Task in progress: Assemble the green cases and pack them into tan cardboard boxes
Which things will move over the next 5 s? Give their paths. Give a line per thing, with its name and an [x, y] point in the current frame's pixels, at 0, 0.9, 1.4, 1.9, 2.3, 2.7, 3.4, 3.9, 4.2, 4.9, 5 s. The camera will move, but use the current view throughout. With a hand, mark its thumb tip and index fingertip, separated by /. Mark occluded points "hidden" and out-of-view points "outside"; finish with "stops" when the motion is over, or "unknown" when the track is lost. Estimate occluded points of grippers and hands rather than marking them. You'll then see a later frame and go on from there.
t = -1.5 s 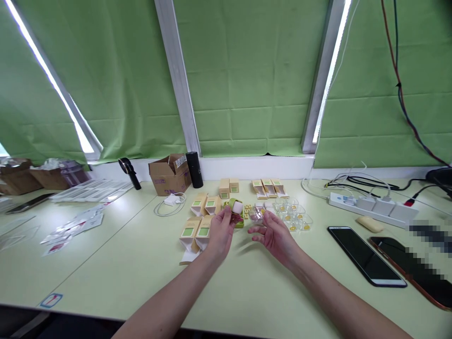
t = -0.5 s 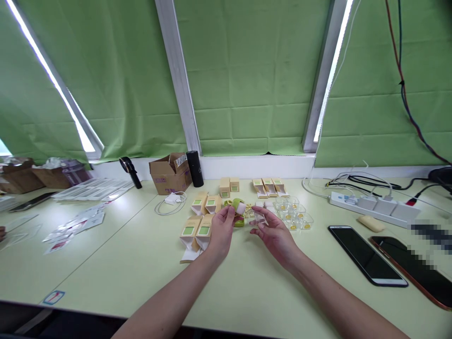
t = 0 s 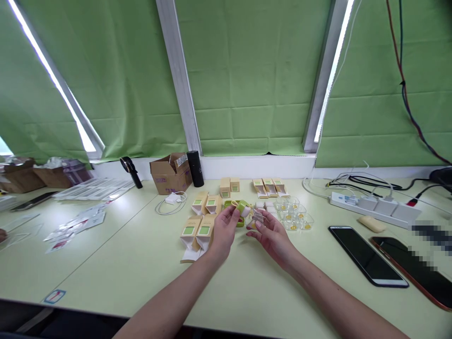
green case lid with white insert: [244, 211] [248, 213] [248, 212] [249, 213] [250, 214] [252, 216] [253, 214] [253, 214] [253, 214] [259, 211] [260, 211]
left hand: [241, 209]/[242, 209] [245, 211]/[245, 209] [248, 214]/[245, 209] [249, 216]/[247, 211] [249, 216]/[247, 210] [248, 213]/[246, 209] [258, 228]/[248, 210] [257, 225]/[248, 210] [256, 225]/[248, 209] [249, 218]/[245, 208] [248, 217]/[245, 209]
right hand: [256, 222]/[256, 212] [257, 219]/[255, 216] [257, 218]/[255, 215] [256, 219]/[256, 215] [254, 224]/[257, 210] [254, 222]/[257, 210] [256, 218]/[259, 207] [256, 221]/[258, 208] [255, 220]/[258, 208] [269, 212]/[263, 208] [269, 212]/[263, 209]

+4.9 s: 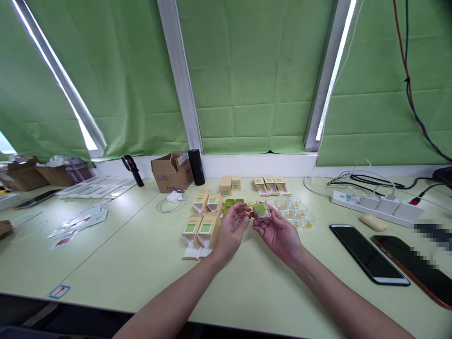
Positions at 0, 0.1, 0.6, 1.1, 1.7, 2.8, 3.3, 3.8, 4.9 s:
green case lid with white insert: [260, 209] [261, 209] [259, 210] [256, 216] [258, 228] [259, 232] stops
clear case base with yellow dot: [262, 215] [263, 215] [260, 214] [258, 221] [258, 235] [259, 241] stops
tan cardboard box with green label: [259, 184] [259, 184] [259, 184] [259, 184] [259, 184] [259, 184] [255, 181] [232, 187] [255, 219]
left hand: [250, 216]/[246, 206] [249, 214]/[246, 207] [254, 218]/[248, 206] [260, 227]/[251, 208] [261, 239]/[263, 223] [261, 245]/[262, 229] [254, 223]/[254, 216] [228, 194]/[241, 197] [248, 221]/[251, 221]
right hand: [270, 210]/[264, 206] [270, 210]/[264, 207] [265, 214]/[264, 205] [268, 217]/[267, 203] [286, 200]/[280, 199] [259, 194]/[262, 197] [261, 187]/[259, 191] [259, 228]/[249, 225] [271, 223]/[260, 211]

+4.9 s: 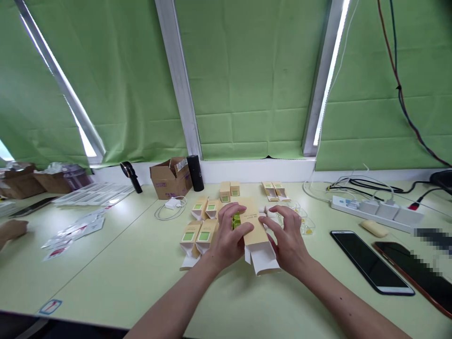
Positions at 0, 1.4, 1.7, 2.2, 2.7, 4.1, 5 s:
tan cardboard box with green label: [254, 229] [238, 206] [245, 210] [250, 211] stops
left hand: [247, 229]/[250, 229] [244, 222]/[240, 207] [242, 215]/[237, 202] [247, 215]/[241, 208] [248, 217]/[243, 210] [252, 227]/[250, 212] [250, 224]/[249, 212]
right hand: [271, 230]/[259, 218] [266, 232]/[271, 213] [264, 232]/[267, 212] [262, 232]/[259, 211] [263, 231]/[257, 213] [265, 228]/[259, 212] [264, 227]/[258, 213]

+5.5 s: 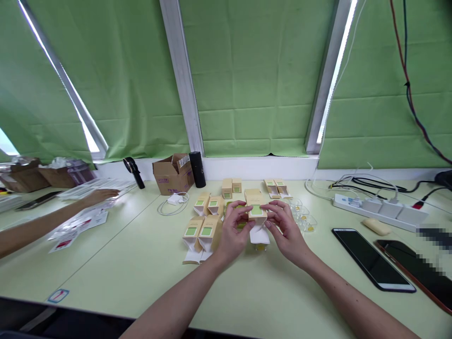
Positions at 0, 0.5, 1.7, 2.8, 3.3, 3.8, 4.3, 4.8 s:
left hand: [253, 221]/[252, 210] [254, 222]/[253, 211] [255, 223]/[254, 210] [266, 236]/[255, 204] [257, 225]/[252, 205] [255, 222]/[250, 206] stops

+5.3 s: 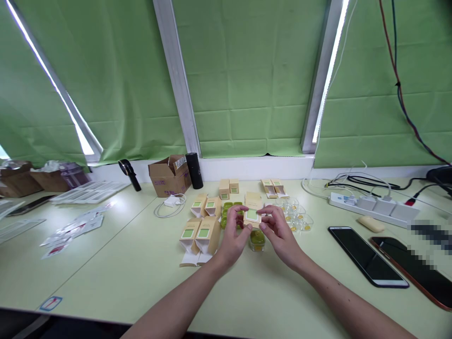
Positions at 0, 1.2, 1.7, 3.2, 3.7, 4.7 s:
green case lid with white insert: [257, 236] [257, 236] [257, 236] [257, 236] [259, 236] [264, 228]
clear case base with yellow dot: [257, 246] [257, 246] [257, 246] [257, 246] [259, 244] [264, 239]
tan cardboard box with green label: [253, 211] [253, 210] [252, 209] [240, 205] [244, 211] [249, 235]
left hand: [252, 224]/[247, 211] [253, 221]/[248, 211] [252, 220]/[249, 212] [239, 211]/[226, 198] [243, 218]/[234, 197] [242, 235]/[245, 232]
right hand: [261, 222]/[257, 215] [261, 221]/[257, 212] [262, 220]/[257, 212] [260, 237]/[258, 217] [264, 242]/[257, 220] [270, 238]/[262, 226]

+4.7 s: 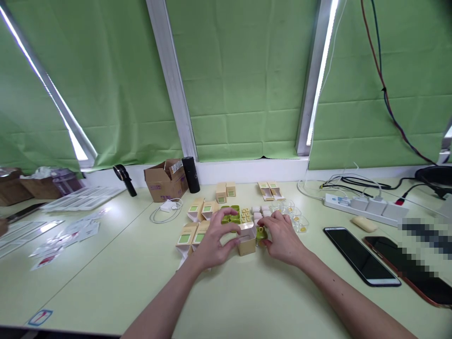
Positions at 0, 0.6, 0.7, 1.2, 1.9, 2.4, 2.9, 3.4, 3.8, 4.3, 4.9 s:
green case lid with white insert: [261, 232] [260, 232] [260, 233] [270, 211] [260, 216] [261, 218] [256, 226] [252, 232] [250, 237] [250, 240] [251, 242]
clear case base with yellow dot: [261, 242] [260, 242] [261, 242] [268, 220] [255, 223] [257, 224] [252, 233] [250, 240] hidden hidden hidden
tan cardboard box with green label: [246, 239] [245, 240] [245, 240] [250, 241] [252, 244] [251, 245] stops
left hand: [239, 239]/[242, 236] [239, 227]/[245, 221] [238, 227]/[244, 218] [238, 231]/[241, 212] [240, 239]/[243, 211] stops
right hand: [267, 242]/[259, 229] [267, 241]/[259, 233] [267, 241]/[259, 233] [270, 215]/[269, 207] [261, 221]/[258, 212] [262, 222]/[259, 214] [259, 234]/[254, 222] [258, 240]/[254, 231] [256, 237]/[253, 237] [254, 235]/[253, 240] [253, 236]/[251, 243]

